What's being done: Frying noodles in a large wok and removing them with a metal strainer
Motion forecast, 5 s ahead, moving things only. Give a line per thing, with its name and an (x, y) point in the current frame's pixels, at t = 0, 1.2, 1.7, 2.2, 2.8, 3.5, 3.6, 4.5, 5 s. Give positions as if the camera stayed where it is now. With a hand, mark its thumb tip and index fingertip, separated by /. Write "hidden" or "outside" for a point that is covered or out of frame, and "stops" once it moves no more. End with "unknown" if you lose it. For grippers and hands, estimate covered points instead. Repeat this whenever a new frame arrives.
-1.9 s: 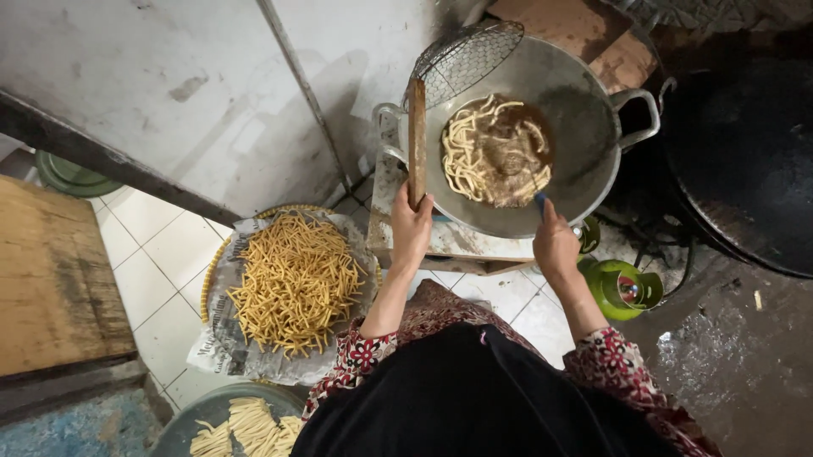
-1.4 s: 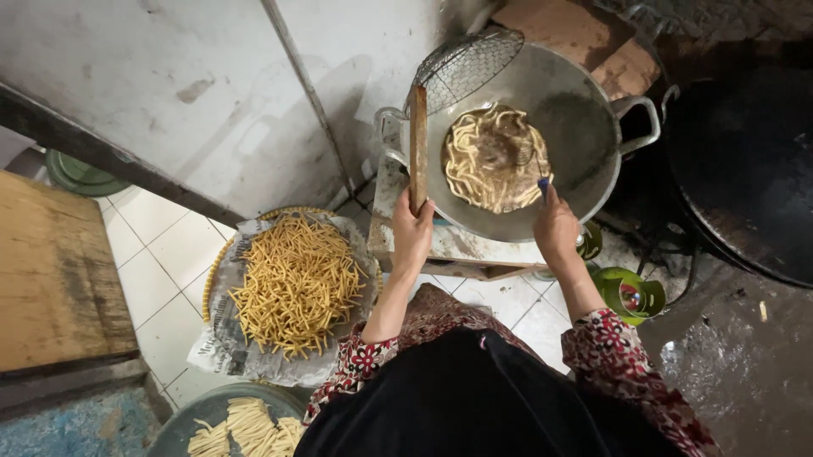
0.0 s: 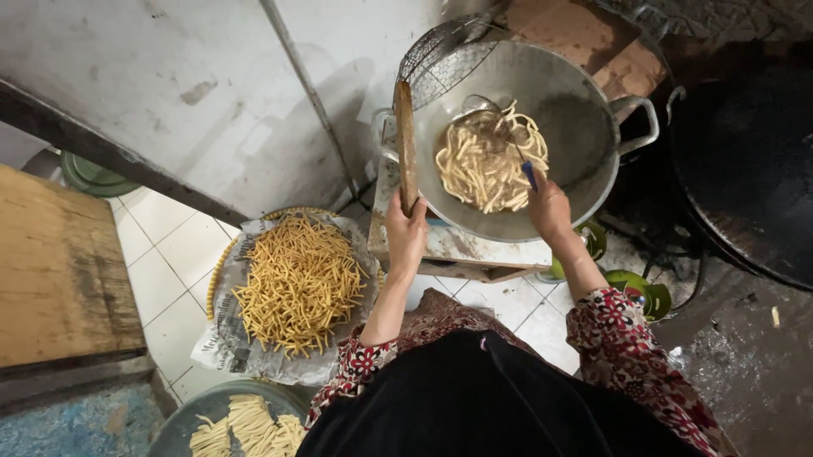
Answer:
small wire skimmer with blue handle: (512, 143) (516, 128) (519, 146) (515, 152) (531, 171) (551, 195) (535, 191) (534, 184) (529, 158)
right hand: (529, 192)/(531, 169) (545, 177)/(538, 149) (556, 180)/(543, 163) (551, 192)/(536, 166) (557, 210)/(554, 187) (592, 242)/(586, 221) (577, 228)/(572, 207) (574, 226)/(571, 204) (562, 194)/(561, 172)

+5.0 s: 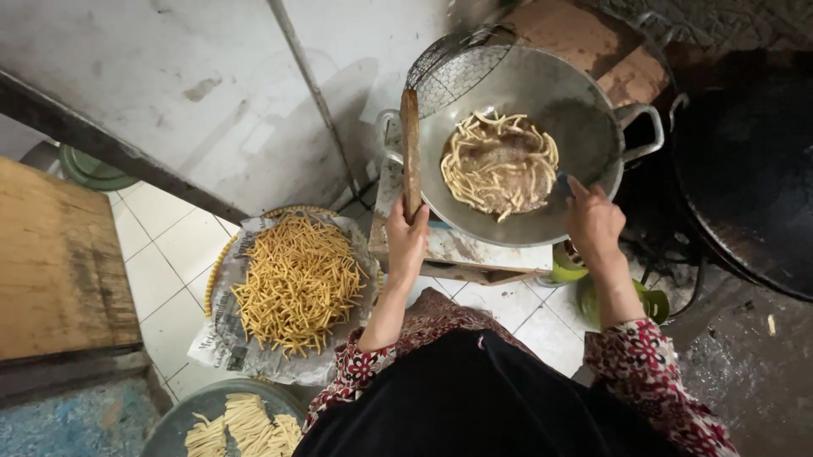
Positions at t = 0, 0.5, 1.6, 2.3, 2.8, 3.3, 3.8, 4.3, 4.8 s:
large wire strainer with wooden handle: (427, 99) (436, 97) (438, 97) (438, 97) (446, 99) (452, 101) (472, 57) (496, 103) (506, 110)
small wire skimmer with blue handle: (536, 165) (522, 145) (528, 178) (542, 180) (548, 183) (555, 204) (545, 177) (523, 150) (531, 165)
left hand: (428, 207)/(418, 196) (434, 209)/(423, 197) (438, 207)/(427, 195) (436, 208)/(425, 196) (440, 209)/(430, 198) (444, 209)/(432, 197) (448, 201)/(449, 205) (459, 228)/(461, 237) (478, 261)/(477, 243)
right hand: (568, 201)/(567, 180) (548, 197)/(548, 168) (555, 229)/(551, 206) (563, 234)/(564, 209) (567, 240)/(568, 215) (570, 258)/(576, 235) (563, 218)/(558, 230) (540, 200)/(543, 217) (544, 223)/(540, 222)

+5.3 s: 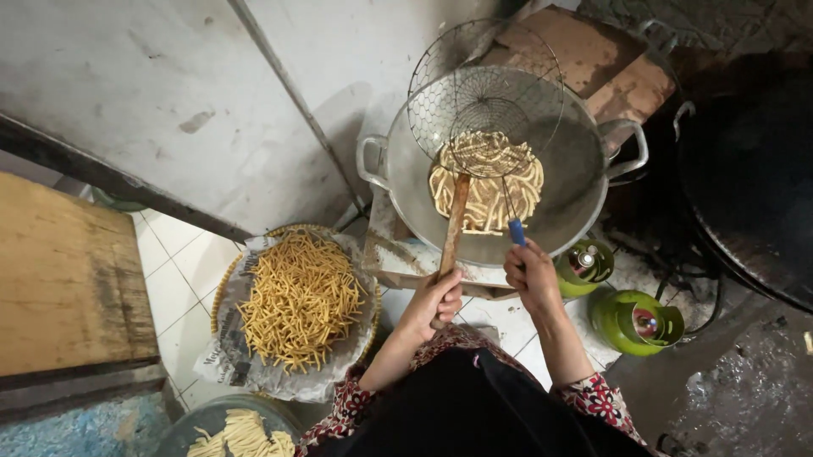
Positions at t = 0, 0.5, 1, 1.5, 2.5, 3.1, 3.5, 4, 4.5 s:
large wire strainer with wooden handle: (473, 140) (488, 135) (478, 147) (474, 145) (450, 138) (449, 135) (431, 142) (434, 154) (439, 150)
small wire skimmer with blue handle: (506, 188) (493, 214) (485, 211) (476, 211) (486, 194) (503, 194) (550, 191) (557, 189) (518, 189)
left hand: (461, 272)/(463, 276) (473, 280)/(471, 292) (460, 288)/(454, 301) (456, 288)/(452, 299) (445, 279)/(437, 291) (445, 276)/(434, 295) (438, 272)/(435, 281) stops
right hand: (515, 248)/(513, 245) (491, 271)/(488, 268) (485, 260)/(478, 259) (474, 266)/(470, 257) (488, 253)/(483, 245) (499, 253)/(504, 253) (536, 250)/(537, 257) (539, 247)/(548, 236) (521, 251)/(534, 234)

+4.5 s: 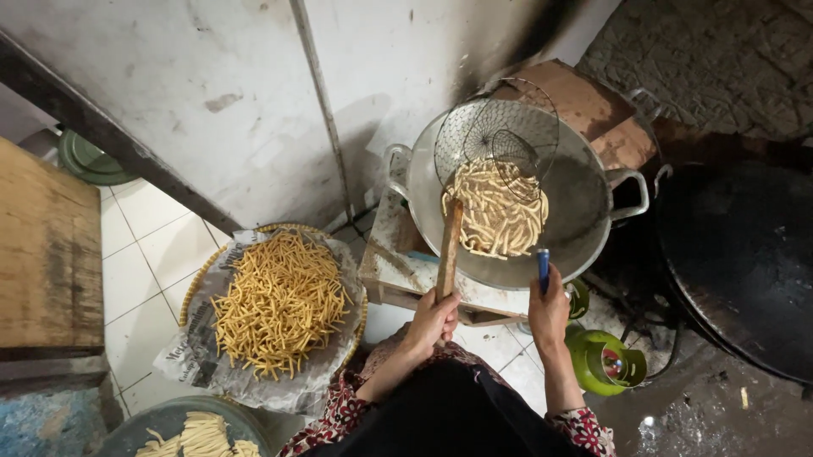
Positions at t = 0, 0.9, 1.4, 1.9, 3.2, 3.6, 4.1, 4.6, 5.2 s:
large wire strainer with wooden handle: (476, 171) (447, 158) (429, 149) (416, 143) (427, 142) (419, 136) (418, 137) (417, 133) (427, 133)
small wire skimmer with blue handle: (536, 220) (595, 225) (540, 198) (521, 198) (508, 209) (505, 224) (503, 243) (501, 251) (526, 232)
batch of pale thick noodles: (495, 207) (495, 207) (486, 208) (489, 213) (473, 206) (479, 213) (484, 213) (490, 211) (497, 208)
left hand: (460, 294)/(453, 298) (437, 280)/(432, 287) (425, 274)/(423, 280) (415, 267)/(414, 274) (419, 257)/(416, 267) (412, 252)/(408, 261) stops
right hand: (533, 279)/(545, 264) (588, 268)/(598, 265) (548, 237)/(560, 226) (548, 228)/(551, 220) (519, 241)/(523, 240) (517, 280)/(524, 258) (513, 300)/(516, 274) (514, 302)/(516, 281) (532, 282)/(539, 259)

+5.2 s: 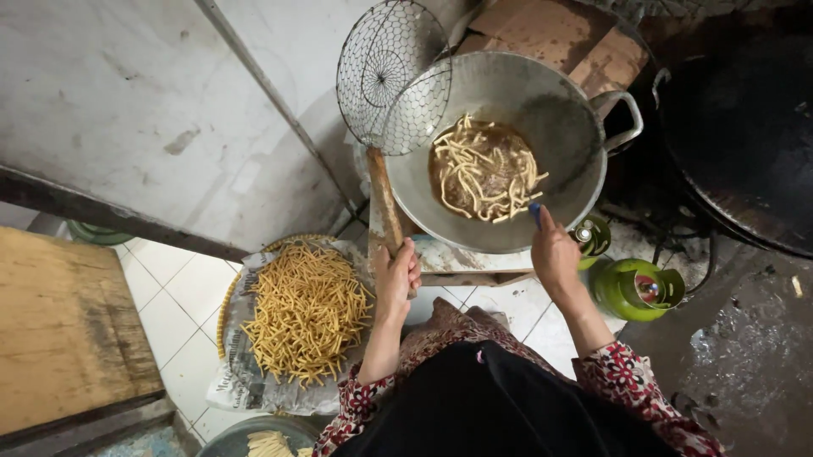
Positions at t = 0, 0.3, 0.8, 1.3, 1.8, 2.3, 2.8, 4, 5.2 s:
large wire strainer with wooden handle: (386, 117) (383, 115) (382, 113) (377, 115) (377, 116) (380, 116) (382, 118) (396, 128) (397, 131)
small wire skimmer with blue handle: (522, 187) (524, 168) (488, 180) (494, 184) (510, 154) (520, 152) (505, 167) (536, 180) (532, 196)
right hand: (540, 236)/(542, 210) (539, 222)/(542, 196) (512, 238)/(512, 215) (513, 236)/(513, 213) (533, 197)/(529, 169) (554, 188)/(541, 161) (536, 202)/(528, 182) (565, 220)/(567, 196) (566, 233)/(564, 214)

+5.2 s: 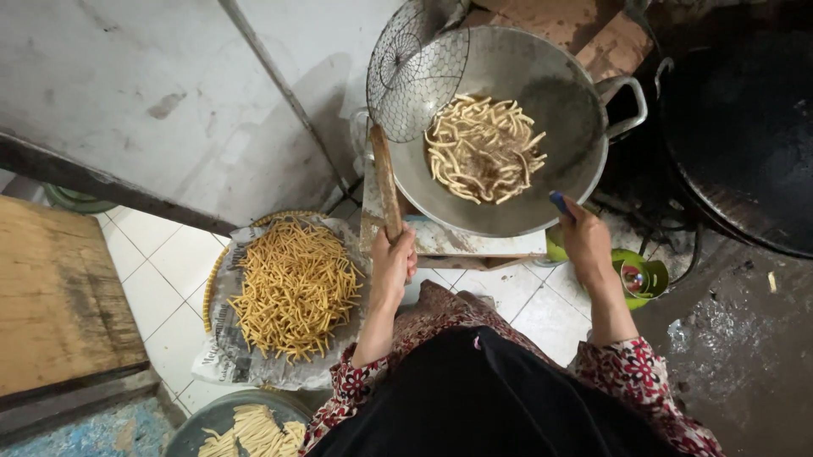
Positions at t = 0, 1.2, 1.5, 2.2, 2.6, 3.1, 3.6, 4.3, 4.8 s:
large wire strainer with wooden handle: (398, 104) (388, 102) (379, 104) (386, 101) (384, 100) (384, 104) (380, 108) (392, 107) (382, 112)
small wire skimmer with blue handle: (531, 180) (506, 177) (495, 157) (511, 178) (515, 164) (519, 149) (513, 147) (513, 157) (519, 146)
batch of pale thick noodles: (483, 149) (472, 150) (463, 145) (475, 151) (478, 150) (478, 154) (482, 153) (476, 146) (482, 150)
right hand: (563, 219)/(562, 200) (536, 194)/(532, 196) (515, 202)/(519, 180) (524, 227)/(529, 204) (536, 215)/(537, 188) (556, 199)/(547, 172) (553, 186)/(539, 165) (545, 204)/(539, 179) (544, 199)/(543, 170)

